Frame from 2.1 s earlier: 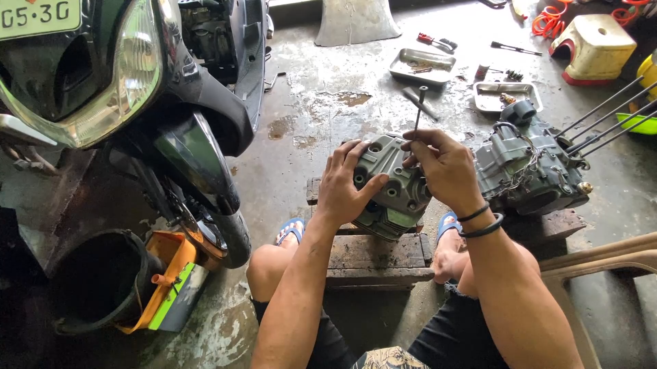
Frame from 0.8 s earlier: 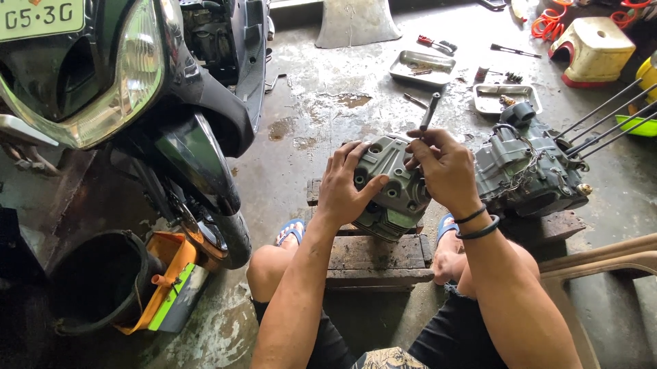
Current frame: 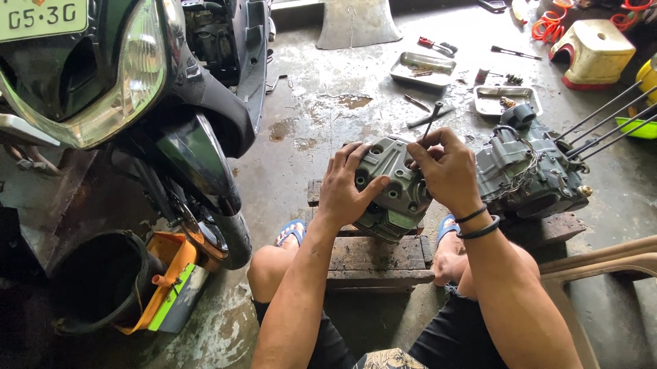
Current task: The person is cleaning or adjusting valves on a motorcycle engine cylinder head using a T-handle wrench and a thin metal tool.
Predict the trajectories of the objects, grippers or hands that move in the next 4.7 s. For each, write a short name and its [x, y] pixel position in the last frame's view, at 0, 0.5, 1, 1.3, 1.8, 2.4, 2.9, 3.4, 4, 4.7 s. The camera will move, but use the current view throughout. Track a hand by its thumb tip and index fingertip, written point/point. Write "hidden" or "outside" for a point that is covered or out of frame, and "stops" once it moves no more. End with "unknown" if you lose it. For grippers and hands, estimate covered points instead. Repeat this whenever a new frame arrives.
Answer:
T-handle wrench with thin metal shaft: [427, 131] [430, 133] [419, 130] [430, 131] [422, 128] [422, 127] [427, 135] [422, 137] [434, 140] [469, 133]
right hand: [408, 145]/[415, 146] [405, 147]/[413, 141] [408, 146]/[411, 140] [411, 144]/[425, 141] [413, 148]/[410, 141] [417, 142]/[409, 136] [409, 144]/[420, 141] [413, 145]/[410, 145] [428, 140]/[433, 132] [475, 124]/[482, 112]

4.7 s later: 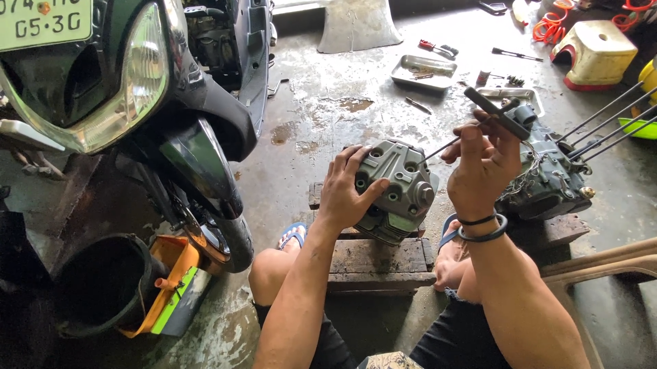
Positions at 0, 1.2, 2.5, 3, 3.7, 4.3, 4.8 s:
T-handle wrench with thin metal shaft: [467, 135] [430, 117] [443, 116] [451, 115] stops
right hand: [473, 126]/[480, 114] [423, 137]/[418, 126] [427, 135]/[423, 129] [437, 132]/[432, 126] [431, 136]/[426, 130] [434, 133]/[430, 125] [433, 134]/[433, 124]

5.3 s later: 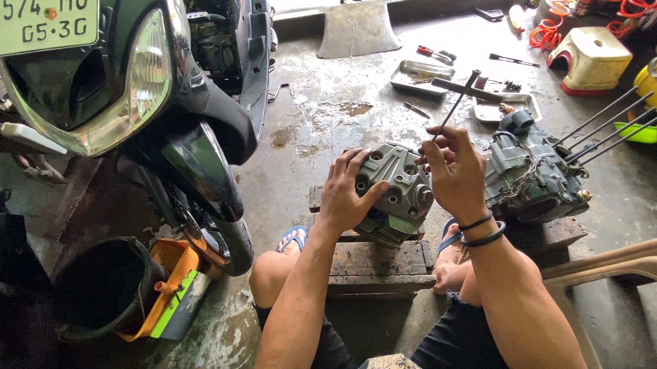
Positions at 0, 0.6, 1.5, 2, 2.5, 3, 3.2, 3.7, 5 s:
T-handle wrench with thin metal shaft: [447, 120] [457, 118] [427, 132] [438, 134] [436, 127] [439, 130] [437, 130] [437, 132] [440, 125]
right hand: [428, 141]/[431, 131] [438, 135]/[441, 126] [411, 152]/[412, 145] [412, 148]/[422, 148] [426, 145]/[416, 141] [421, 145]/[423, 144] [425, 146]/[416, 146] [416, 148]/[425, 146] [424, 146]/[420, 141]

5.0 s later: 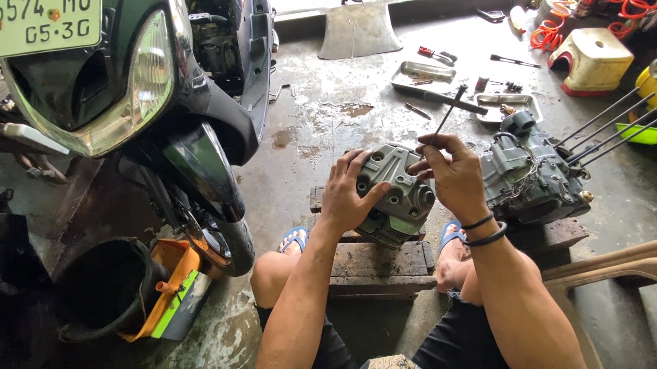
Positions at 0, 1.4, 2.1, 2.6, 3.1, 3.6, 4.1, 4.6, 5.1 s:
T-handle wrench with thin metal shaft: [440, 126] [451, 129] [445, 130] [413, 142] [396, 105] [379, 125] [381, 124] [372, 131] [383, 135]
left hand: [388, 186]/[369, 152] [389, 187]/[369, 152] [389, 186]/[369, 152] [389, 186]/[374, 154] [389, 187]/[368, 153] [380, 160]/[369, 143] [376, 152]/[381, 143] [377, 154]/[375, 149] [379, 165]/[374, 157]
right hand: [425, 147]/[421, 142] [423, 144]/[434, 144] [430, 147]/[421, 142] [406, 161]/[406, 154] [389, 117]/[386, 114] [372, 138]/[375, 135] [379, 133]/[371, 130] [371, 144]/[373, 139] [376, 151]/[379, 147]

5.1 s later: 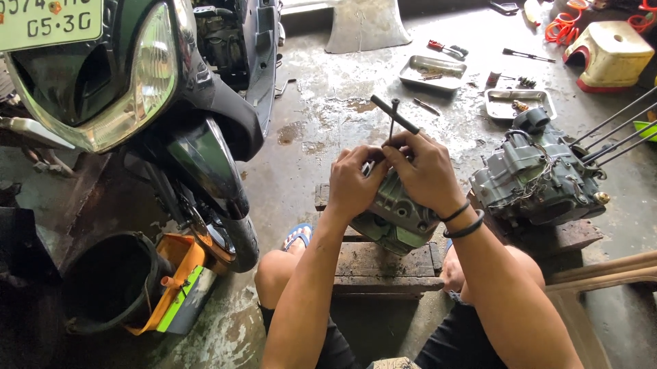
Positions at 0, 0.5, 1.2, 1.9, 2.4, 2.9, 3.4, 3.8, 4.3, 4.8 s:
T-handle wrench with thin metal shaft: [391, 133] [394, 143] [388, 148] [389, 153] [385, 152] [386, 153] [385, 155] [389, 149] stops
grey metal cylinder head: [396, 201] [397, 208] [396, 211] [393, 211] [393, 207] [396, 214] [391, 211] stops
right hand: [384, 150]/[387, 146] [387, 157]/[387, 150] [391, 160]/[386, 153] [383, 162]/[386, 158] [383, 161]/[389, 152] [387, 161]/[384, 154] [375, 161]/[385, 157] [385, 156]/[383, 150] [380, 156]/[382, 149] [390, 153]/[389, 147]

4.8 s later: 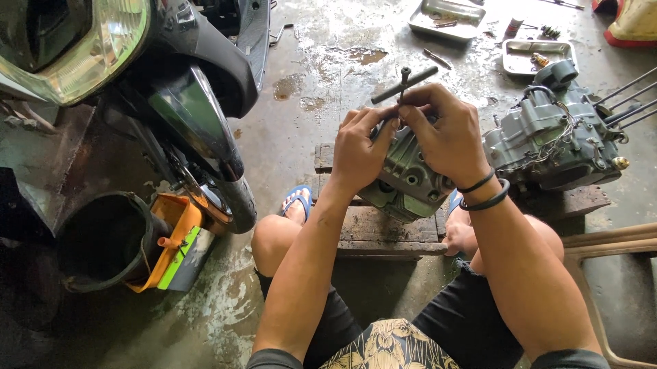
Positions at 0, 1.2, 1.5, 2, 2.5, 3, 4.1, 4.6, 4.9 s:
T-handle wrench with thin metal shaft: [400, 100] [403, 103] [408, 105] [412, 102] [407, 100] [549, 79] [509, 172] [524, 148] [544, 172]
grey metal cylinder head: [403, 171] [403, 172] [403, 172] [404, 172] [404, 172] [412, 155] [418, 149] stops
left hand: [395, 122]/[397, 112] [397, 124]/[395, 117] [396, 123]/[397, 115] [396, 124]/[398, 116] [396, 125]/[395, 115] [400, 119]/[386, 88] [426, 152]/[425, 141] [387, 129]/[380, 125] [384, 126]/[382, 120]
right hand: [404, 108]/[404, 100] [396, 110]/[399, 107] [406, 103]/[401, 101] [419, 98]/[406, 95] [398, 101]/[397, 99] [565, 77]/[548, 72] [434, 142]/[430, 146] [485, 116]/[478, 123] [479, 125]/[480, 160]

